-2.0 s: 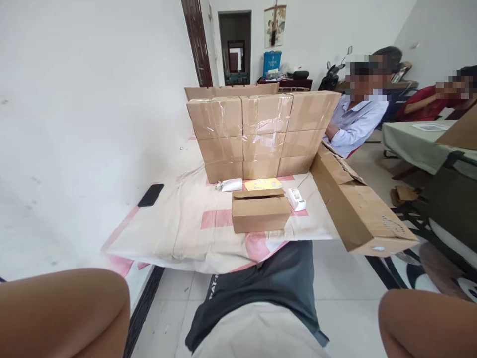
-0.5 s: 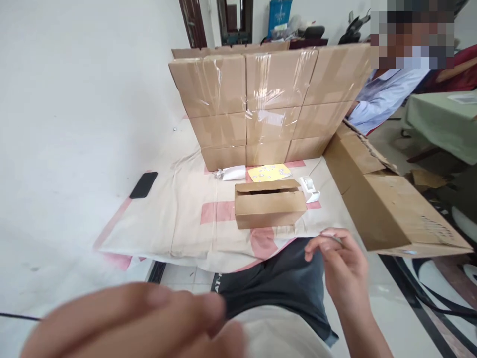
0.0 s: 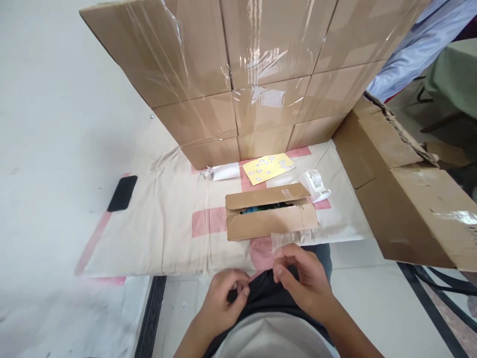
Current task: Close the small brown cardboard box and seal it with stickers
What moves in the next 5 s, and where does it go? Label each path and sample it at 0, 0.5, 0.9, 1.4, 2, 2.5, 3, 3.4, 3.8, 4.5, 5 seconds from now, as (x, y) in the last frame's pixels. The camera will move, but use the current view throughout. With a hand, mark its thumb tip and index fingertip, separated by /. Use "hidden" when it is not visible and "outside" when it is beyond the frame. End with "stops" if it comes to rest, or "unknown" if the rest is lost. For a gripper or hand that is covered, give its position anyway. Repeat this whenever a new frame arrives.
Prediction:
small brown cardboard box: (271, 213) (271, 213) (271, 213) (271, 213) (260, 212) (257, 212) (254, 214) (252, 213) (259, 217) (264, 206) (264, 206)
strip of clear tape: (284, 240) (267, 256) (234, 249) (225, 259) (238, 213) (233, 212) (234, 214) (233, 213) (233, 197) stops
left hand: (247, 291)/(248, 292) (182, 282)/(181, 298) (228, 262)/(204, 232) (232, 250)/(208, 256) (237, 214)/(226, 198) (235, 212)/(224, 186) (237, 201)/(229, 197) (237, 215)/(226, 196) (225, 203)/(217, 188) (264, 168)/(260, 167) (270, 163)/(263, 162)
right hand: (277, 264)/(273, 265) (258, 278)/(260, 285) (239, 273)/(237, 275) (274, 274)/(248, 243) (267, 221)/(262, 199) (267, 219)/(262, 198) (267, 220)/(261, 201) (268, 221)/(263, 200) (311, 212)/(303, 203) (314, 193)/(316, 208) (310, 195)/(315, 209)

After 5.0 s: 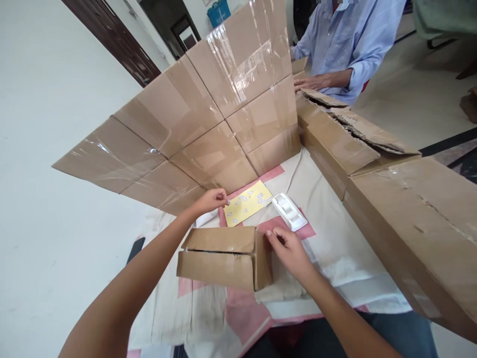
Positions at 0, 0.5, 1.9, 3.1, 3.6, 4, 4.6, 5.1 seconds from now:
small white sticker: (227, 201) (242, 268) (261, 285) (258, 288) (263, 280) (263, 280) (264, 285) (269, 277)
small sticker backing film: hidden hidden hidden hidden hidden hidden (256, 284) (231, 260)
left hand: (233, 199)/(229, 199) (235, 271)/(224, 262) (252, 289)/(260, 288) (248, 286)/(255, 297) (254, 290)/(263, 290) (252, 286)/(259, 290) (248, 283)/(254, 289) (227, 268)/(227, 273)
right hand: (267, 230)/(281, 245) (273, 286)/(270, 282) (265, 288)/(259, 294) (270, 288)/(263, 304) (272, 293)/(265, 295) (275, 291)/(268, 295) (278, 285)/(274, 301) (280, 280)/(279, 294)

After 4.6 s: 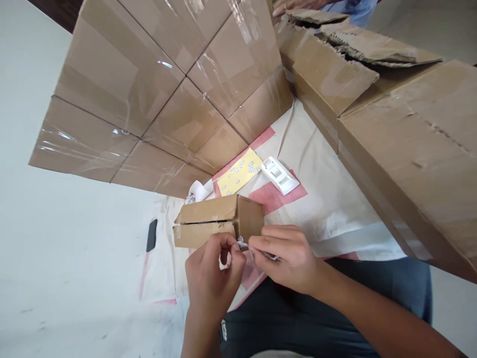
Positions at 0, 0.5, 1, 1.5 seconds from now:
small white sticker: (243, 245) (247, 238) (254, 224) (265, 211)
small sticker backing film: (236, 245) (211, 227) (223, 171) (220, 175)
left hand: (229, 245)/(233, 249) (205, 234)/(207, 238) (224, 171)/(215, 178) (224, 174)/(221, 177)
right hand: (254, 244)/(252, 258) (259, 239)/(258, 252) (266, 229)/(266, 237) (274, 216)/(274, 223)

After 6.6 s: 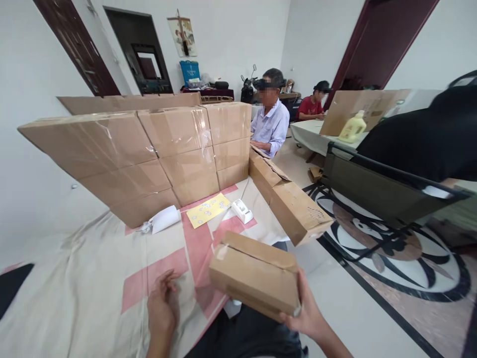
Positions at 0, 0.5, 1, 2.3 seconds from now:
small brown cardboard box: (256, 275) (373, 305) (345, 264) (306, 225)
right hand: (281, 311)/(288, 264) (387, 356)/(423, 342) (346, 299)/(383, 286) (300, 250)/(327, 240)

